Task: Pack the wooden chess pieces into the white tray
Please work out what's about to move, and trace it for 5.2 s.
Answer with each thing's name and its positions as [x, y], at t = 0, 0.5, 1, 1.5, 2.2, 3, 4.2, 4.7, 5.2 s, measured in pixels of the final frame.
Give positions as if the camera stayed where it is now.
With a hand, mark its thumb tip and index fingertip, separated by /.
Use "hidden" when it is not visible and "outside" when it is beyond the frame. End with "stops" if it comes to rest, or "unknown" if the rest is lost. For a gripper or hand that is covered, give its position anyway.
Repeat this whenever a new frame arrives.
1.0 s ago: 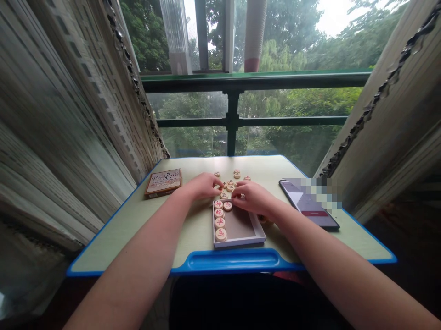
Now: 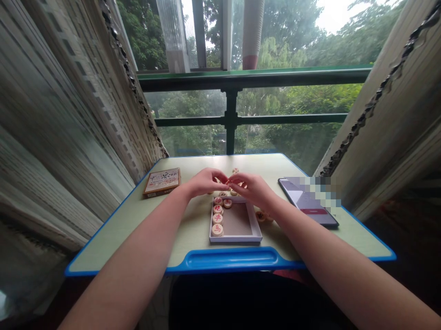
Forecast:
round wooden chess piece: [228, 184] [230, 193] [227, 201] stops
round wooden chess piece: hidden hidden hidden hidden hidden hidden [240, 208] [236, 211] [232, 212]
left hand: [231, 188]/[229, 184] [221, 190]/[226, 185] [216, 183]/[220, 182] [215, 182]/[218, 181] [220, 182]/[222, 181] [218, 180]/[219, 177] [219, 175]/[222, 169] [217, 177]/[221, 174] [217, 177]/[221, 175]
right hand: [231, 184]/[228, 183] [232, 194]/[229, 192] [230, 202]/[227, 203] [234, 187]/[232, 190] [243, 179]/[239, 178] [244, 176]/[239, 172] [239, 211]/[239, 212] [239, 212]/[237, 210] [234, 215]/[235, 212]

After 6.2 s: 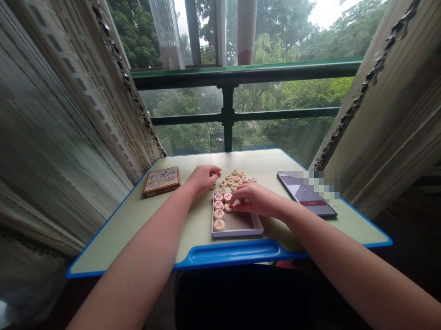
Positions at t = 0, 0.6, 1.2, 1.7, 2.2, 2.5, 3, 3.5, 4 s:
round wooden chess piece: [218, 174] [232, 172] [232, 191] [228, 203] stops
round wooden chess piece: hidden hidden hidden hidden hidden hidden [242, 182] [240, 185] [231, 222]
left hand: [218, 175]/[222, 171] [233, 176]/[233, 169] [231, 169]/[229, 167] [230, 171]/[228, 170] [231, 172]/[228, 171] [221, 179]/[223, 177] [226, 177]/[222, 181] [226, 180]/[218, 185] [224, 179]/[217, 185]
right hand: [233, 208]/[231, 207] [235, 184]/[234, 171] [234, 195]/[232, 190] [234, 208]/[230, 203] [233, 198]/[231, 197] [245, 178]/[238, 178] [240, 183]/[242, 182] [238, 190]/[239, 186] [236, 223]/[231, 217]

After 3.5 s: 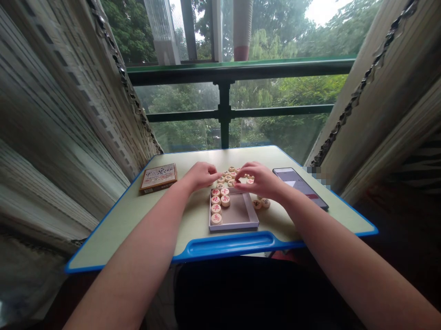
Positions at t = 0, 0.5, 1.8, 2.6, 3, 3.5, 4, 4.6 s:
round wooden chess piece: [237, 181] [228, 216] [225, 211] [226, 211] [226, 211] [226, 211] [226, 211] hidden
round wooden chess piece: hidden hidden hidden hidden [239, 176] [227, 189] [226, 207] [226, 208]
right hand: [235, 185]/[235, 182] [233, 217]/[228, 211] [231, 212]/[229, 214] [236, 175]/[231, 172] [239, 177]/[239, 176] [230, 193]/[227, 188] [228, 210]/[224, 210] [236, 200]/[228, 195]

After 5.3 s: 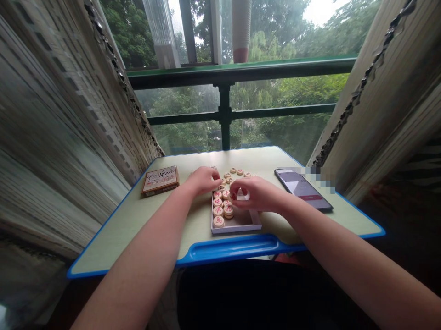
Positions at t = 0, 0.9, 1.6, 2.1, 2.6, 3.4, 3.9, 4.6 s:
round wooden chess piece: hidden hidden hidden hidden hidden [251, 180] [252, 181] [244, 217]
right hand: [235, 201]/[233, 197] [227, 204]/[223, 199] [233, 212]/[233, 208] [250, 168]/[247, 168] [257, 188]/[248, 184] [254, 189]/[247, 185] [251, 184]/[250, 182] [247, 216]/[242, 212]

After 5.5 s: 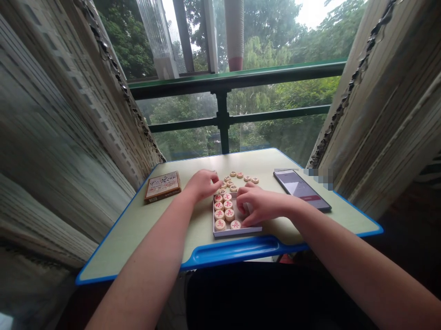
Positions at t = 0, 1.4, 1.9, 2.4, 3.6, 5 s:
round wooden chess piece: hidden [243, 179] [241, 176] [238, 178] [238, 179] [230, 221]
left hand: [222, 182]/[218, 186] [224, 185]/[221, 186] [226, 187]/[221, 192] [226, 189]/[222, 192] [220, 192]/[222, 195] [220, 188]/[221, 192]
right hand: [243, 228]/[246, 217] [242, 179]/[242, 178] [240, 177]/[240, 176] [238, 181]/[236, 179] [238, 181]/[236, 178] [231, 228]/[226, 221]

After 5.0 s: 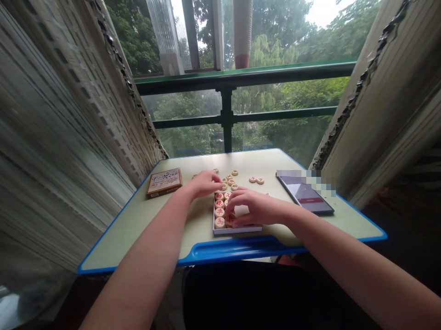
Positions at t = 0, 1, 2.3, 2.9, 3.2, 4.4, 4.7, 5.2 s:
white tray: [236, 213] [236, 213] [236, 213] [233, 212] [229, 211] [228, 219] stops
round wooden chess piece: [230, 219] [232, 221] [238, 230] [231, 240] stops
left hand: [221, 187]/[222, 190] [219, 187]/[218, 191] [208, 191]/[207, 200] [208, 197]/[207, 205] [207, 197]/[206, 204] [208, 193]/[211, 199] stops
right hand: [231, 226]/[227, 219] [239, 223]/[237, 222] [233, 225]/[231, 223] [254, 206]/[261, 215] [251, 204]/[256, 212] [254, 197]/[246, 198] [245, 189]/[242, 187] [244, 183]/[244, 187]

